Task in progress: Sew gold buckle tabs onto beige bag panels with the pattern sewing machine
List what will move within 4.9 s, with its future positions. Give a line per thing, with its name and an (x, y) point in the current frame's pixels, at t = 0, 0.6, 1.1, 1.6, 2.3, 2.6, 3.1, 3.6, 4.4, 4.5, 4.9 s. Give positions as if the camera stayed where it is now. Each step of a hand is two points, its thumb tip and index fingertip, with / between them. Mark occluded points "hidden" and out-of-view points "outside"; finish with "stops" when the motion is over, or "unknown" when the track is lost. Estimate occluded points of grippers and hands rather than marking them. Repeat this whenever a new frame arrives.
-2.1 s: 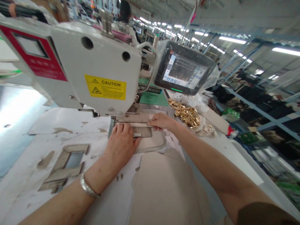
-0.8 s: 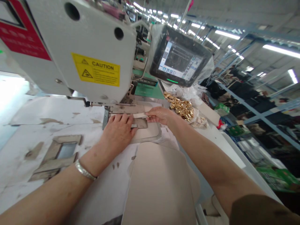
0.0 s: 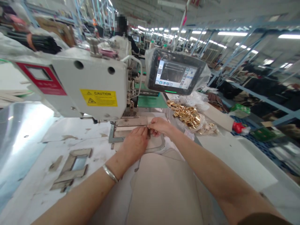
beige bag panel: (151, 142) (141, 143) (141, 144) (126, 145) (114, 143) (124, 142) (140, 140) (139, 141) (270, 186) (299, 196) hidden
beige bag panel: (164, 189) (164, 189) (164, 189) (164, 189) (164, 189) (164, 189) (164, 189) (164, 189) (178, 206) (179, 206) (196, 191)
narrow beige strap: (130, 128) (134, 128) (133, 128) (119, 129) (105, 127) (117, 126) (133, 125) (134, 126) hidden hidden hidden
gold buckle: (150, 128) (149, 128) (150, 128) (137, 129) (124, 126) (135, 126) (150, 126) (151, 127) hidden hidden hidden
left hand: (147, 139)/(149, 130) (129, 141)/(124, 133) (124, 140)/(119, 136) (109, 141)/(102, 137) (95, 138)/(88, 134) (108, 140)/(101, 132) (126, 150)/(126, 149) (162, 169)/(161, 152) (163, 174)/(165, 179) (163, 173)/(164, 178) (166, 206)/(156, 189)
right hand: (148, 128)/(149, 128) (149, 128)/(150, 128) (150, 129)/(152, 130) (136, 130)/(138, 131) (123, 127)/(125, 129) (134, 126)/(136, 128) (147, 125)/(149, 126) (149, 127)/(151, 127) unknown

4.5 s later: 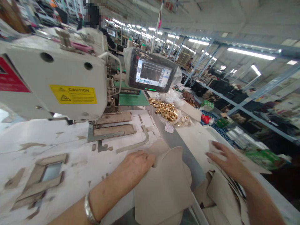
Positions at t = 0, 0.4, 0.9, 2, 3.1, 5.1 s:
beige bag panel: (163, 185) (176, 171) (137, 138) (125, 139) (124, 140) (117, 143)
beige bag panel: hidden (147, 203) (136, 182) stops
left hand: (148, 163)/(149, 168) (152, 188)/(143, 178) (130, 169)/(133, 156) (121, 162)/(118, 147) (121, 163)/(113, 150) unknown
right hand: (210, 155)/(211, 146) (185, 140)/(184, 142) (148, 117)/(149, 118) (146, 150)/(140, 138) (146, 149)/(143, 140) (130, 127)/(127, 127)

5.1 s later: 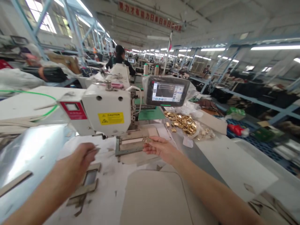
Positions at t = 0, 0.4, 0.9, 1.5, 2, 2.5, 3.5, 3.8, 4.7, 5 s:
beige bag panel: (138, 156) (138, 156) (138, 156) (151, 152) (152, 152) (152, 152) (151, 152) (152, 152) (147, 154) (146, 153)
narrow beige strap: hidden (130, 146) (130, 146) (144, 139) (143, 139) (144, 138) (146, 138) (146, 138) (137, 140) (137, 140)
gold buckle: (147, 141) (141, 145) (145, 141) (148, 138) (149, 138) stops
right hand: (149, 142)/(146, 141) (147, 153)/(138, 143) (147, 147)/(142, 142) (147, 138)/(150, 141) (147, 137)/(148, 138) (149, 137)/(152, 140) (149, 136)/(150, 135) (149, 137)/(151, 136) (150, 138)/(153, 140) (149, 138)/(152, 139)

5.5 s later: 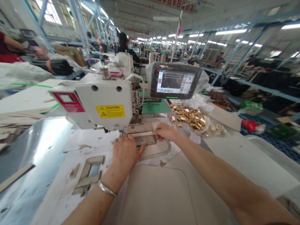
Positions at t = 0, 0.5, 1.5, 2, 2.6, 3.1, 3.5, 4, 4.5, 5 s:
beige bag panel: (150, 148) (149, 150) (120, 151) (134, 147) (148, 145) (148, 145) (157, 138) (279, 186) hidden hidden
beige bag panel: (158, 195) (158, 195) (158, 195) (158, 195) (158, 195) (158, 195) (158, 195) (170, 198) (175, 175) (152, 145)
beige bag panel: hidden hidden hidden hidden hidden hidden hidden (211, 193) (191, 190) (191, 190)
narrow beige strap: (141, 134) (140, 134) (110, 135) (127, 133) (140, 132) (141, 132) (155, 133) (262, 176) hidden hidden
gold buckle: (155, 133) (155, 132) (128, 133) (143, 131) (155, 130) (159, 129) (168, 130) outside hidden hidden
left hand: (143, 144)/(131, 141) (137, 148)/(129, 141) (107, 147)/(98, 147) (118, 148)/(116, 141) (145, 157)/(144, 155) (153, 171)/(154, 163) (153, 170)/(156, 166) (150, 161)/(153, 163) (147, 159)/(151, 149) (154, 172)/(148, 152)
right hand: (154, 133)/(156, 134) (154, 134)/(155, 135) (128, 136)/(128, 137) (142, 133)/(142, 133) (154, 130)/(155, 130) (156, 133)/(157, 132) (167, 132)/(167, 131) (282, 166)/(289, 166) (185, 157)/(182, 152) (164, 129)/(163, 124)

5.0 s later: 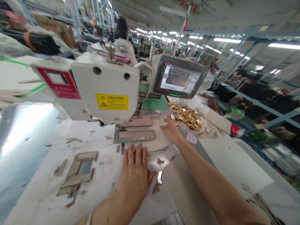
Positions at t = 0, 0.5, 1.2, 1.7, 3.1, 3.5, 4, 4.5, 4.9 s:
narrow beige strap: outside outside outside outside outside outside (56, 152) (116, 142) (140, 135)
gold buckle: hidden hidden hidden hidden (180, 123) (178, 125) (175, 127) (160, 135) (156, 132)
left hand: (151, 171)/(145, 150) (150, 171)/(143, 150) (147, 168)/(145, 149) (146, 168)/(142, 151) (143, 165)/(140, 151) (139, 169)/(132, 167) unknown
right hand: (162, 127)/(161, 122) (158, 127)/(155, 123) (167, 154)/(162, 143) (166, 160)/(161, 147) (166, 126)/(163, 125) unknown

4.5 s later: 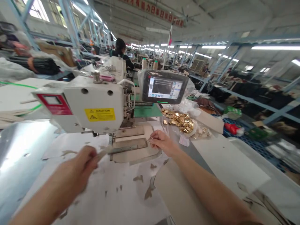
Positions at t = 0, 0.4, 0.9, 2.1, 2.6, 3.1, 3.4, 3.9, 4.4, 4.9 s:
beige bag panel: (138, 153) (138, 153) (138, 153) (145, 152) (146, 150) stops
narrow beige strap: (108, 150) (131, 142) (118, 151) (139, 136) stops
gold buckle: (151, 140) (147, 138) hidden (147, 133) (145, 134) (146, 135) stops
left hand: (93, 156)/(94, 159) (138, 145)/(140, 145) (143, 144)/(144, 144) (140, 146)/(140, 136) stops
right hand: (149, 139)/(152, 137) (151, 143)/(144, 138) (148, 146)/(143, 142) (145, 135)/(148, 131) (145, 134)/(147, 136) (146, 135)/(147, 133) (146, 135)/(147, 133) (146, 136)/(146, 133) (147, 135)/(146, 133) (145, 137)/(147, 136)

